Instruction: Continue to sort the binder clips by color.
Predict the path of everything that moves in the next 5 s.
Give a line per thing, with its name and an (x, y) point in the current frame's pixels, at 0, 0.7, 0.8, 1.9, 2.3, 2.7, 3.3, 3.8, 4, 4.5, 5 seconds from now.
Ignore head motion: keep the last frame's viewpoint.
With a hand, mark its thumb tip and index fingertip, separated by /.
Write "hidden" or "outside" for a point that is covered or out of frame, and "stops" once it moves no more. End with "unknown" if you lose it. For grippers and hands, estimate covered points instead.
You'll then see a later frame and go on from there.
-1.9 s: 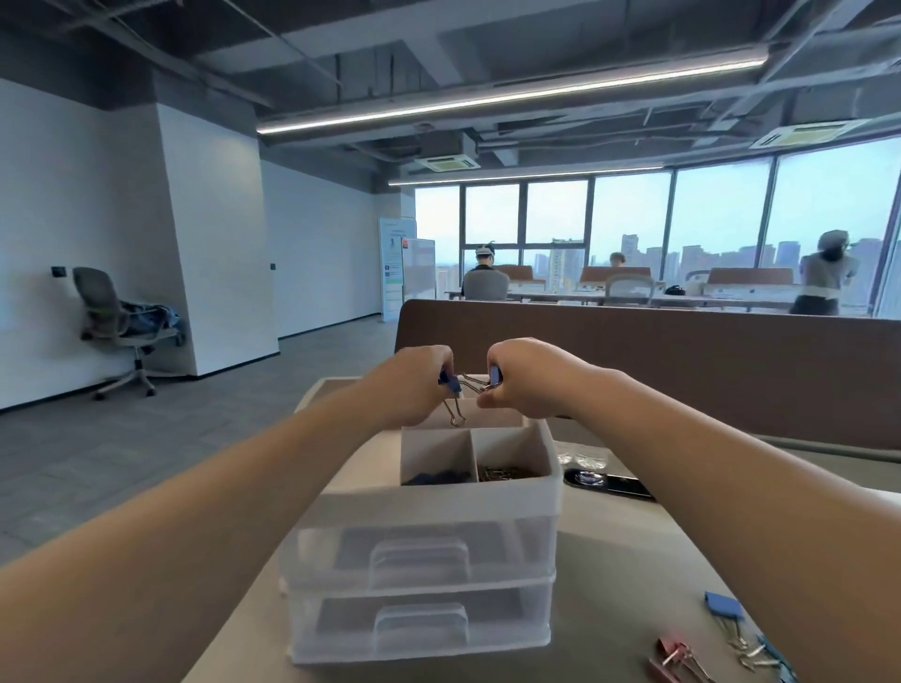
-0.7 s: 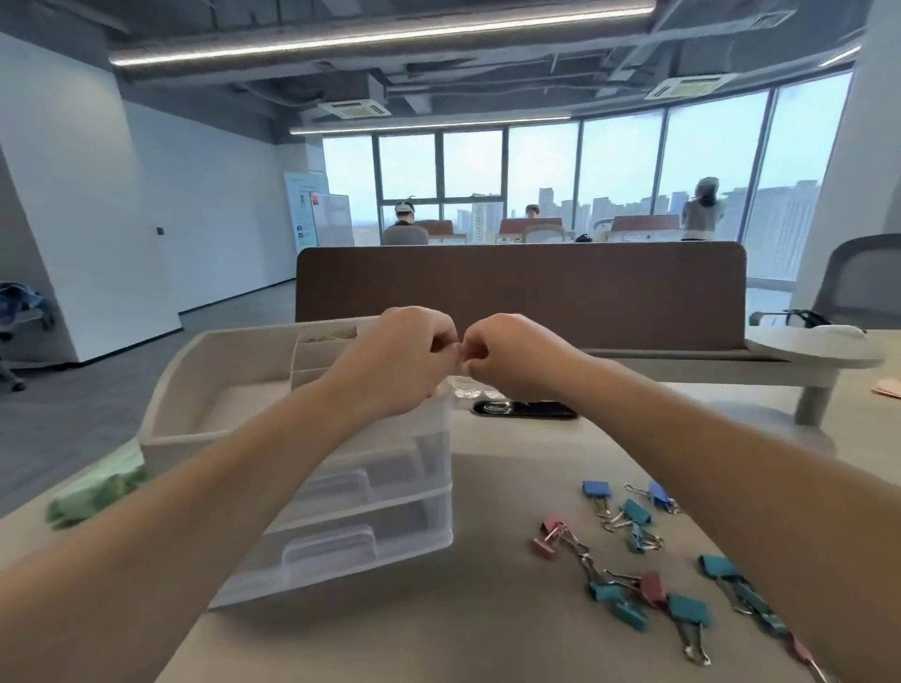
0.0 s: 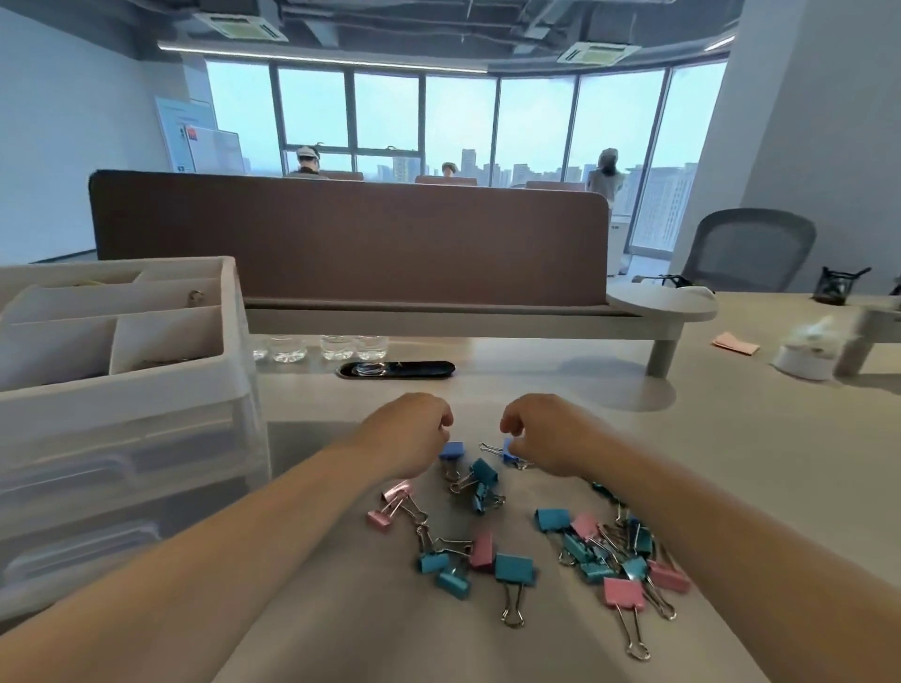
blue binder clip: (452, 451) (460, 433) (461, 431) (528, 442) (557, 432) (607, 456) (615, 466) (625, 471) (649, 481) (694, 524) (675, 528)
blue binder clip: (510, 453) (510, 442) (513, 434) hidden hidden hidden hidden hidden hidden hidden hidden
blue binder clip: hidden hidden hidden (674, 498) (674, 498) (670, 501) (665, 505) (710, 497) (764, 527) hidden hidden
left hand: (445, 425)/(451, 416) (466, 439)/(464, 436) (466, 431)/(466, 429) (537, 447)/(526, 438) (566, 435)/(558, 438) (614, 461)/(608, 460) (621, 472)/(618, 471) (633, 477)/(628, 474) (656, 486)/(650, 483) (700, 530)/(686, 524) (685, 537)/(672, 534)
right hand: (509, 441)/(503, 429) (493, 452)/(501, 442) (496, 437)/(505, 433) (605, 436)/(590, 427) (648, 465)/(660, 470) (654, 494)/(683, 494) (659, 511)/(650, 492) (698, 478)/(680, 481) (716, 502)/(738, 509) (740, 599)/(744, 558) (728, 595)/(737, 583)

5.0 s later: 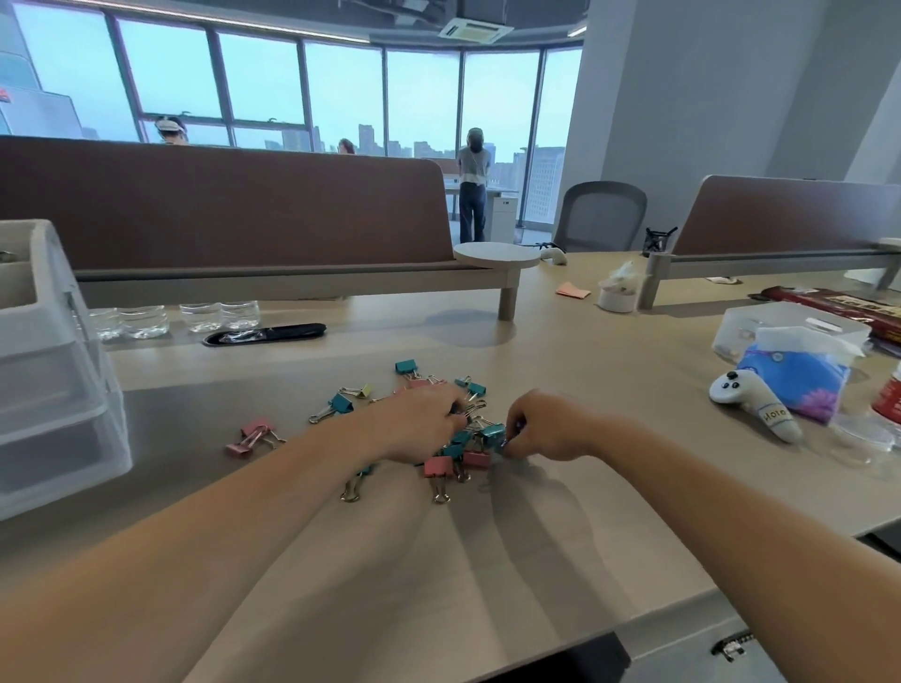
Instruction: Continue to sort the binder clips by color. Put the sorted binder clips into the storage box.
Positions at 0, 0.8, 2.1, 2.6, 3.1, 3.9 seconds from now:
blue binder clip: (459, 407) (122, 290) outside hidden hidden hidden
blue binder clip: (507, 441) (228, 298) outside outside hidden hidden
left hand: (468, 413)/(465, 416) (122, 281)/(140, 292) outside outside (126, 330)/(123, 350) (255, 455)/(274, 414)
right hand: (504, 452)/(514, 444) (168, 307)/(187, 302) outside outside (151, 332)/(167, 337) (265, 440)/(280, 434)

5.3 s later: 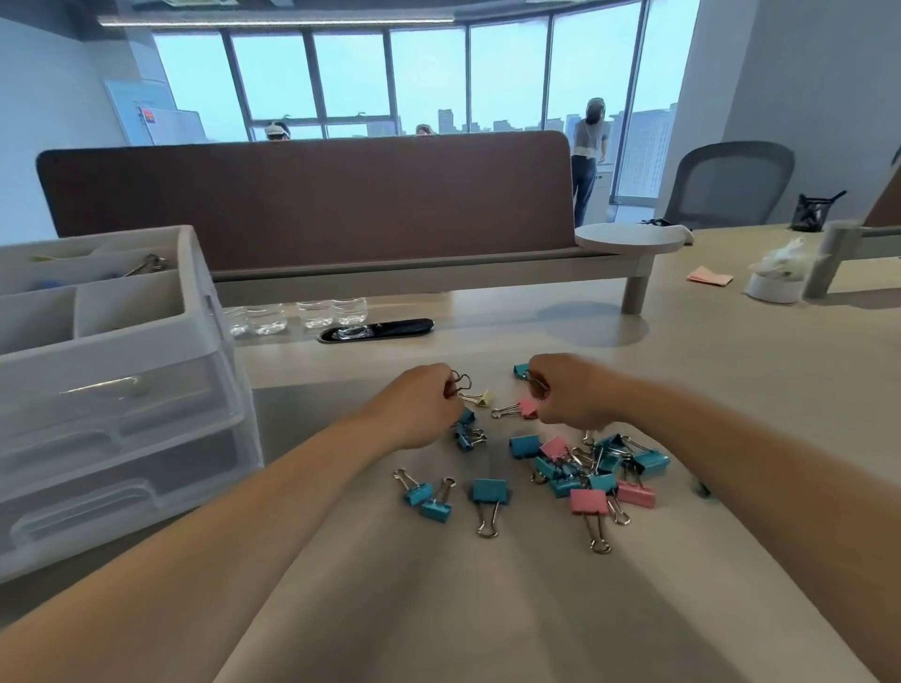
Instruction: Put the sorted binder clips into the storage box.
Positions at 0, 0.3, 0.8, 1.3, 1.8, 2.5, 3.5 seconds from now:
bunch of pink binder clips: (456, 383) (516, 369) (540, 390) (544, 382) (556, 422) (533, 398) (111, 189)
pink binder clip: (536, 383) (571, 363) (556, 377) (568, 355) (586, 371) (579, 366) (175, 166)
left hand: (457, 395)/(450, 400) (509, 376)/(510, 382) (547, 409)/(532, 398) (548, 398)/(537, 399) (564, 449)/(581, 419) (552, 417)/(536, 404) (146, 211)/(107, 223)
right hand: (539, 408)/(539, 397) (574, 378)/(578, 377) (557, 384)/(561, 382) (561, 355)/(574, 371) (581, 371)/(598, 385) (570, 366)/(588, 385) (176, 191)/(175, 191)

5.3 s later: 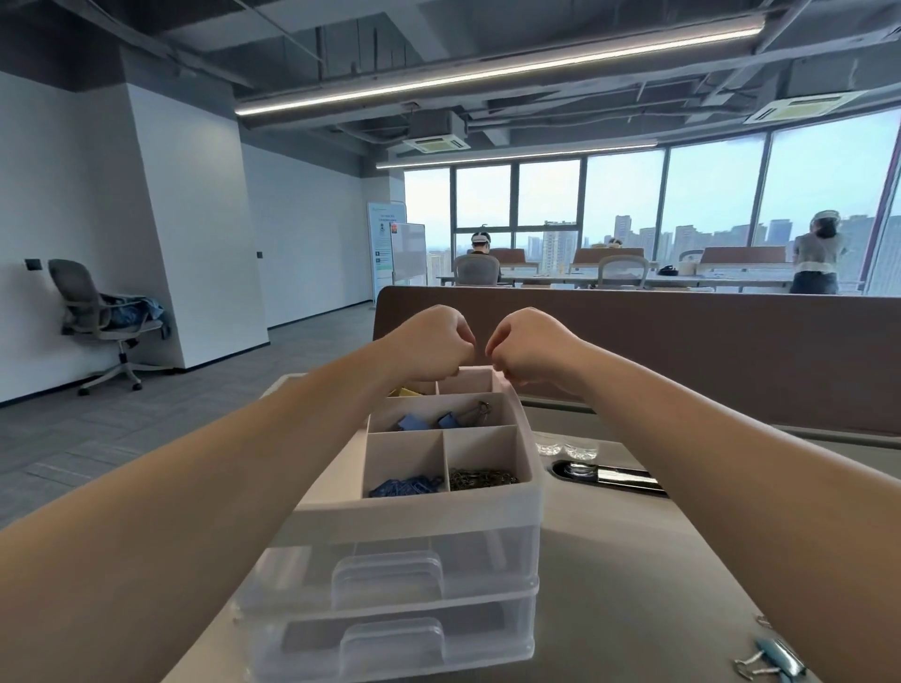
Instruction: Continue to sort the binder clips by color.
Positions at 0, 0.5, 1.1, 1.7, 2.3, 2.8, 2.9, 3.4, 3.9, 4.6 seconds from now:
left hand: (466, 348)/(472, 348) (682, 469)/(680, 491) outside outside outside outside outside outside outside outside
right hand: (508, 357)/(497, 362) (698, 492)/(690, 513) outside outside outside outside outside outside outside outside

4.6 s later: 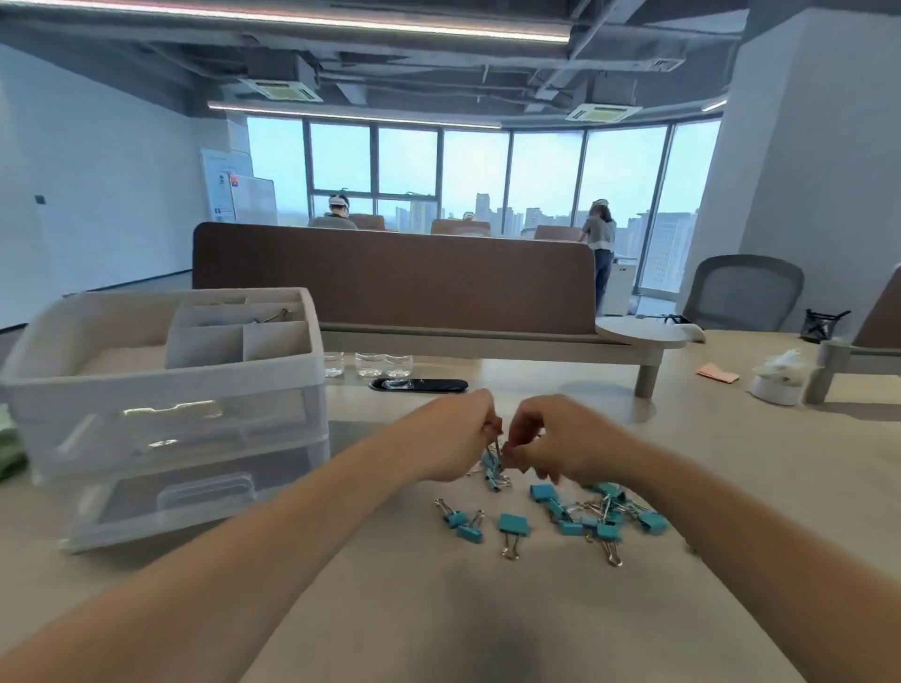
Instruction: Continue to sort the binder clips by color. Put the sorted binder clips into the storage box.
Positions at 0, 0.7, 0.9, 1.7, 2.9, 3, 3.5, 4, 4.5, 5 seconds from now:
large pink binder clip: (491, 430) (278, 261) (262, 258) hidden hidden hidden hidden hidden hidden hidden
pink binder clip: (515, 451) (295, 266) (292, 279) (282, 286) hidden hidden hidden hidden hidden hidden
bunch of teal binder clips: (463, 525) hidden hidden hidden (461, 519) (463, 523) (473, 516) (462, 470) (459, 465) (481, 451)
large teal binder clip: (514, 525) hidden hidden hidden (503, 513) (505, 513) (515, 482) (504, 474) (494, 466) (499, 463)
left hand: (496, 419)/(491, 419) (271, 263)/(268, 263) (253, 261)/(249, 262) (251, 274)/(263, 269) (448, 515)/(469, 496) (451, 514)/(458, 498) (491, 514)/(458, 510) (454, 480)/(458, 485) (443, 470)/(458, 476) (488, 448)/(469, 443)
right hand: (499, 457)/(510, 445) (281, 275)/(293, 265) (267, 272)/(280, 269) (293, 271)/(279, 275) (494, 518)/(497, 501) (503, 513)/(504, 505) (497, 489)/(496, 480) (495, 467)/(485, 458) (482, 488)/(482, 466) (489, 475)/(491, 464)

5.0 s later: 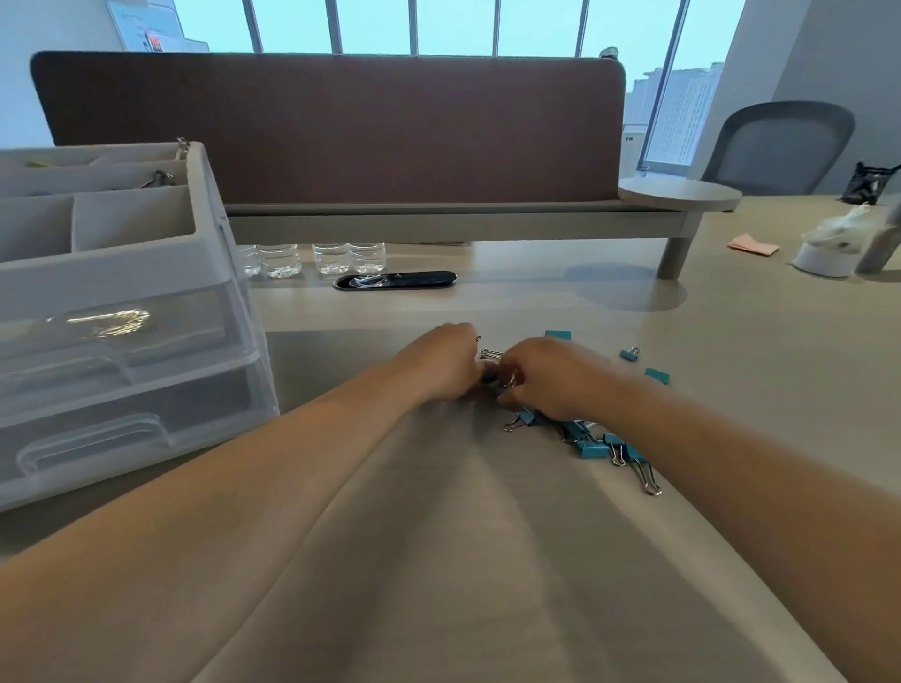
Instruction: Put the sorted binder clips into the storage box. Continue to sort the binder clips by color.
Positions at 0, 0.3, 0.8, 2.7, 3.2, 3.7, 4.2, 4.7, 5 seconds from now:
bunch of teal binder clips: (484, 363) (490, 358) (466, 382) outside outside outside hidden hidden hidden
large teal binder clip: (508, 380) hidden hidden outside outside outside hidden hidden hidden
bunch of teal binder clips: (597, 446) (597, 446) (597, 446) (597, 446) (597, 446) (597, 446) (597, 446) (593, 429) (588, 411)
left hand: (493, 361)/(467, 355) (497, 368)/(477, 365) (474, 392)/(447, 406) outside outside (294, 278)/(314, 300) (540, 392)/(554, 377) (546, 410)/(573, 405) (537, 412)/(537, 388)
right hand: (495, 395)/(497, 381) (506, 394)/(513, 389) (532, 410)/(508, 393) outside outside (356, 254)/(371, 294) (593, 398)/(596, 400) (576, 446)/(610, 435) (590, 427)/(604, 427)

